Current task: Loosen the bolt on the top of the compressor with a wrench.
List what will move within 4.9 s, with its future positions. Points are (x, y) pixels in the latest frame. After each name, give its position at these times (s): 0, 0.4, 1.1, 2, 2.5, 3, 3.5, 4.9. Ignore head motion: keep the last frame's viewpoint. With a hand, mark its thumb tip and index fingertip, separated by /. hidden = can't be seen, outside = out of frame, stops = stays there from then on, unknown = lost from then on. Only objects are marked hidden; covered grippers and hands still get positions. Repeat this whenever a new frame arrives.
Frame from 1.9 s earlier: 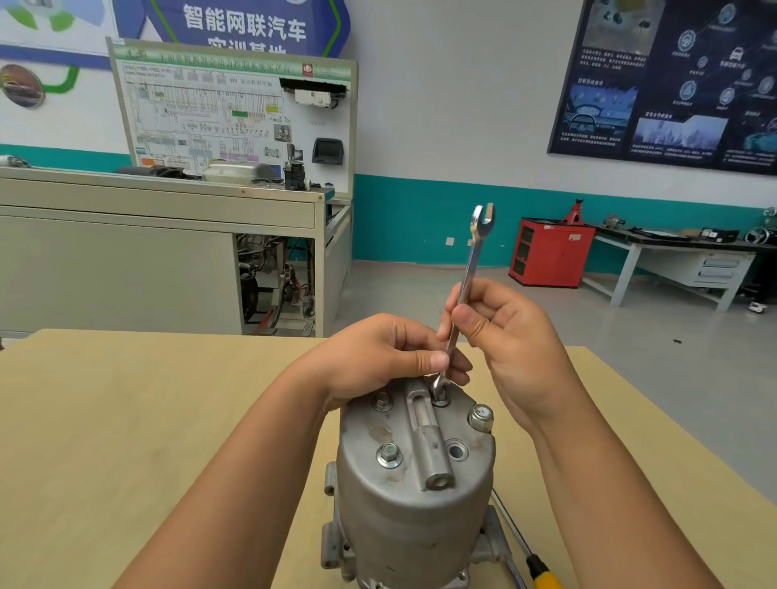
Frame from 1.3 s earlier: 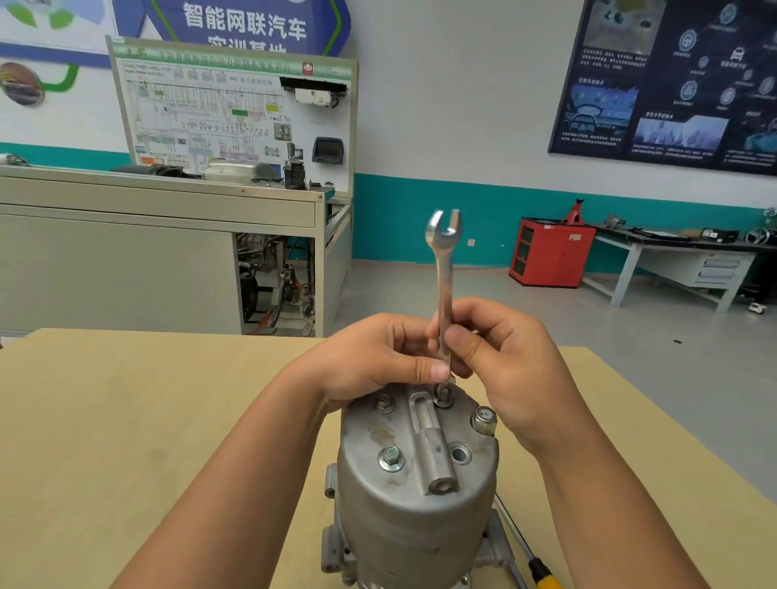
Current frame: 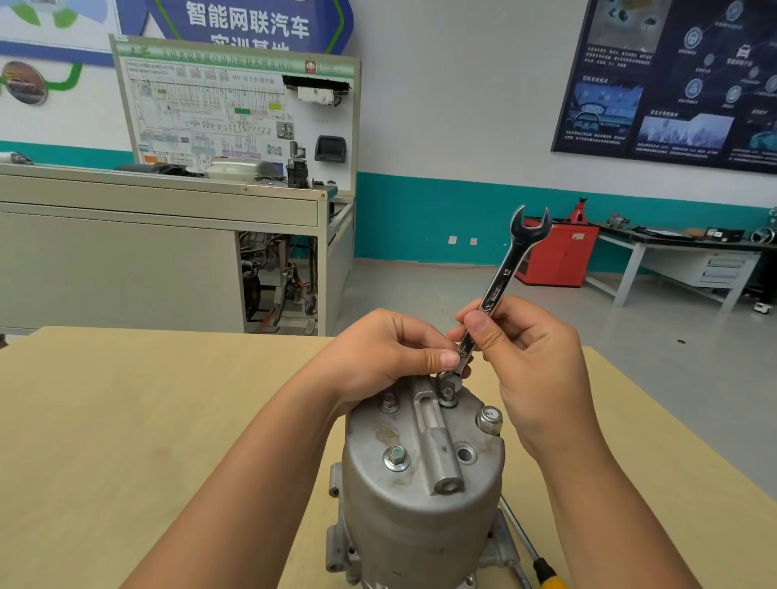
silver open-end wrench: (490, 304) (491, 303) (496, 310) (447, 304) (477, 314) (474, 298) (445, 300) (476, 291)
right hand: (460, 309)/(455, 319) (458, 311)/(454, 317) (468, 319)/(457, 327) (432, 321)/(416, 314) (455, 328)/(435, 335) (454, 297)/(443, 304) (434, 305)/(420, 318) (463, 285)/(447, 293)

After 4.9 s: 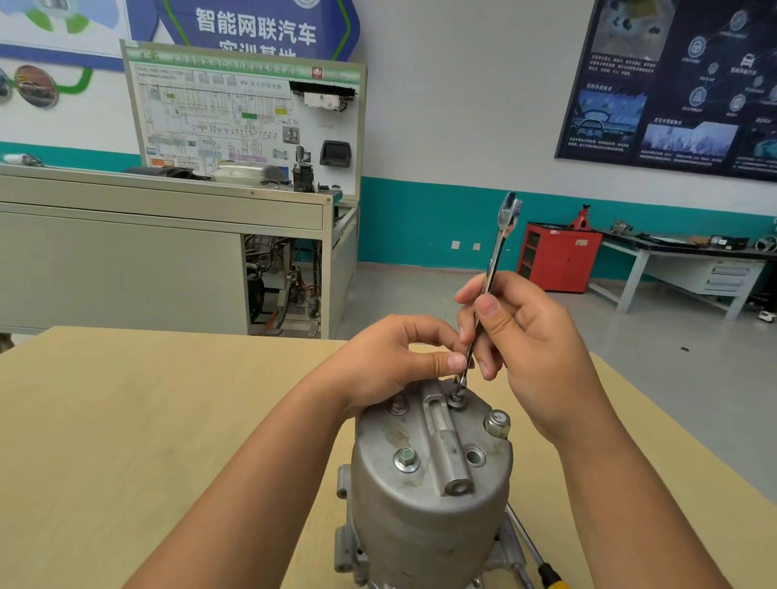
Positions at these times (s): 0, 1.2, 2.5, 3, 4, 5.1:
silver open-end wrench: (484, 296) (459, 299) (469, 298) (454, 303) (496, 305) (488, 303)
left hand: (472, 363)/(471, 364) (468, 359)/(478, 369) (472, 365)/(475, 375) (466, 371)/(446, 375) (474, 373)/(459, 372) (458, 372)/(469, 373)
right hand: (472, 291)/(456, 298) (454, 290)/(434, 308) (442, 293)/(431, 306) (434, 307)/(429, 325) (488, 291)/(473, 281) (477, 291)/(441, 320)

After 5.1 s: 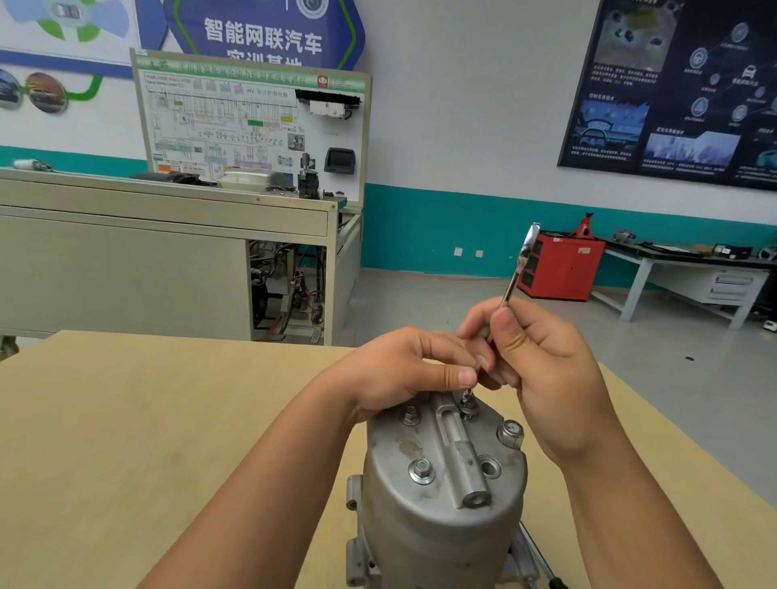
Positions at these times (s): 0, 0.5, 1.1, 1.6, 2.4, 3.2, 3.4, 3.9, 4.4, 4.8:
silver open-end wrench: (501, 315) (500, 313) (454, 321) (495, 307) (476, 306) (513, 325) (523, 326) (476, 311) (469, 315) (515, 320)
left hand: (469, 383)/(481, 384) (494, 381)/(474, 387) (478, 383)/(462, 381) (476, 373)/(466, 378) (487, 392)/(452, 385) (483, 379)/(480, 383) (496, 384)/(488, 387) (482, 374)/(484, 383) (487, 385)/(474, 389) (511, 391)/(484, 385)
right hand: (493, 303)/(456, 332) (494, 285)/(478, 282) (428, 293)/(423, 332) (489, 282)/(460, 314) (457, 287)/(445, 331) (548, 284)/(498, 357) (531, 293)/(494, 330) (471, 271)/(441, 315) (446, 296)/(438, 335) (534, 275)/(487, 322)

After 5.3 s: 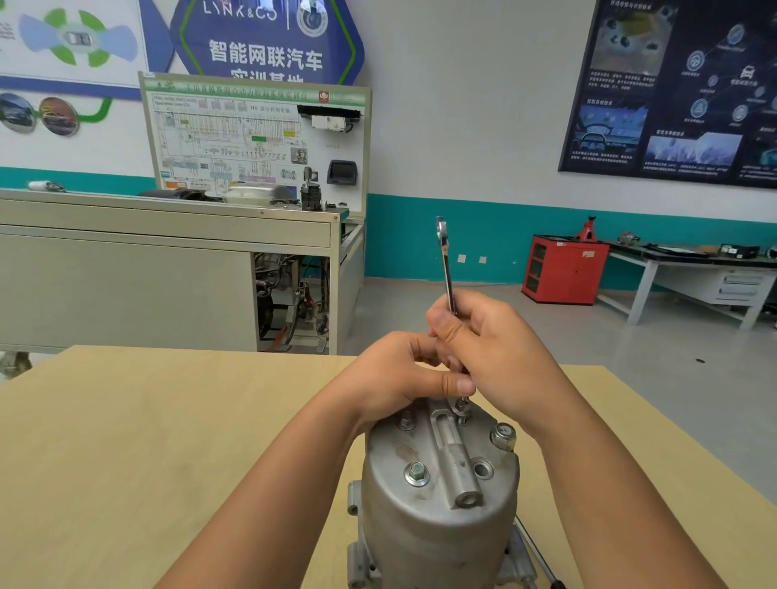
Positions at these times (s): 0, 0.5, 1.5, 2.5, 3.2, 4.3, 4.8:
silver open-end wrench: (453, 318) (473, 322) (576, 332) (534, 445) (552, 443) (610, 406) (538, 399)
gray metal compressor: (439, 505) (439, 505) (439, 505) (439, 505) (437, 518) (459, 543) (456, 542)
silver hex bolt: (461, 410) (463, 411) hidden (260, 547) hidden outside outside
left hand: (473, 389)/(466, 381) (476, 390)/(465, 391) (474, 408)/(487, 399) (273, 510)/(260, 524) (385, 495)/(358, 394) (524, 585)/(455, 451) (511, 588)/(443, 448)
right hand: (425, 304)/(427, 331) (452, 308)/(440, 348) (573, 319)/(541, 333) (502, 413)/(488, 430) (542, 411)/(501, 429) (692, 290)/(593, 384) (566, 282)/(513, 372)

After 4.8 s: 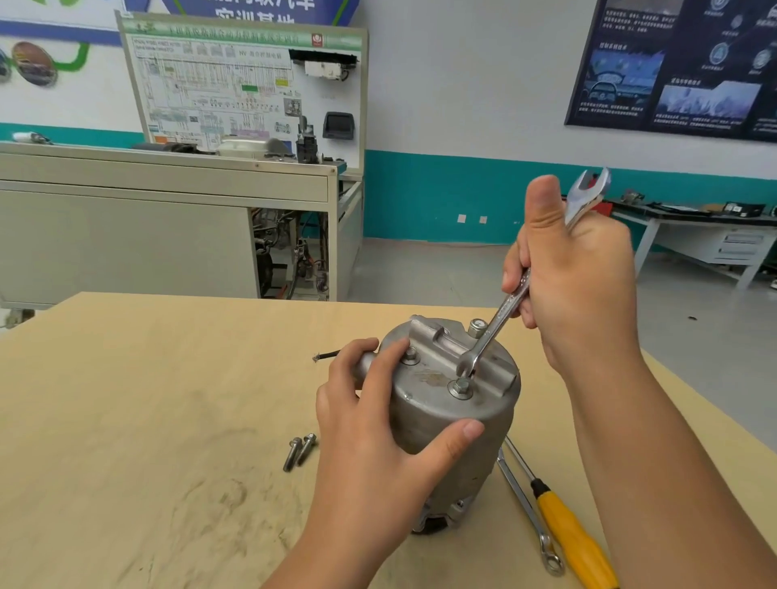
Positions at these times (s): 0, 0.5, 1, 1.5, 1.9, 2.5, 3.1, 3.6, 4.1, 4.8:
silver open-end wrench: (523, 287) (537, 314) (536, 316) (538, 304) (538, 298) (503, 283) (487, 292) (521, 294) (524, 282) (547, 296)
left hand: (492, 447)/(436, 342) (487, 447)/(433, 344) (462, 325)/(468, 323) (494, 366)/(503, 374) (498, 365)/(513, 355) (502, 358)/(482, 343) (492, 359)/(503, 369) (512, 363)/(504, 345) (515, 357)/(497, 340) (532, 357)/(492, 351)
right hand: (553, 169)/(502, 268) (562, 212)/(517, 303) (576, 209)/(520, 317) (554, 238)/(488, 286) (553, 272)/(510, 290) (475, 257)/(473, 249) (475, 267)/(457, 303) (545, 250)/(491, 280) (546, 234)/(505, 267) (584, 254)/(538, 278)

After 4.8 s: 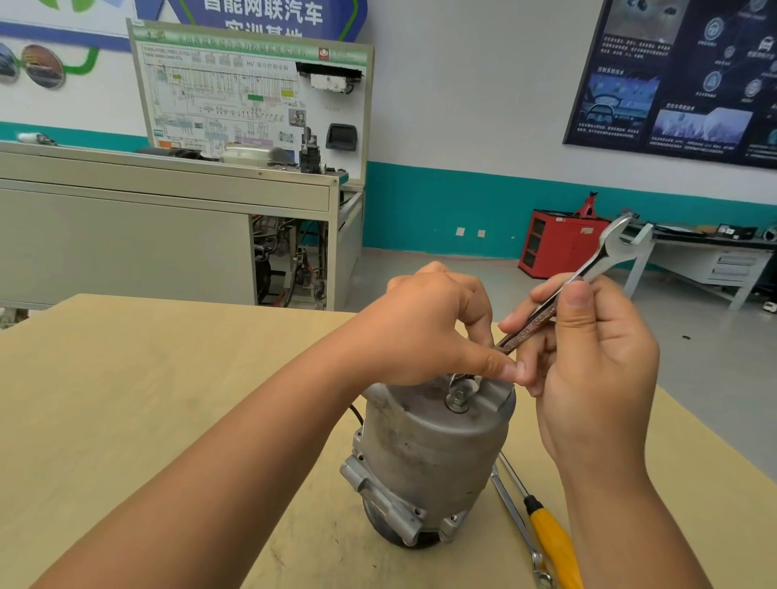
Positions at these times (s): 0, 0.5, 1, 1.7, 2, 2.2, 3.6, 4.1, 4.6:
silver open-end wrench: (541, 315) (539, 314) (515, 312) (468, 302) (512, 308) (510, 303) (516, 298) (521, 300) (506, 300)
left hand: (527, 373)/(488, 366) (525, 373)/(483, 365) (513, 371)/(476, 372) (480, 375)/(468, 367) (481, 378)/(479, 363) (495, 370)/(477, 362) (502, 379)/(471, 369) (511, 375)/(471, 364) (492, 377)/(489, 365)
right hand: (578, 275)/(534, 297) (571, 275)/(529, 295) (540, 267)/(503, 293) (447, 288)/(438, 297) (515, 282)/(472, 318) (518, 272)/(485, 288) (497, 289)/(479, 289) (506, 281)/(491, 293) (495, 282)/(483, 299)

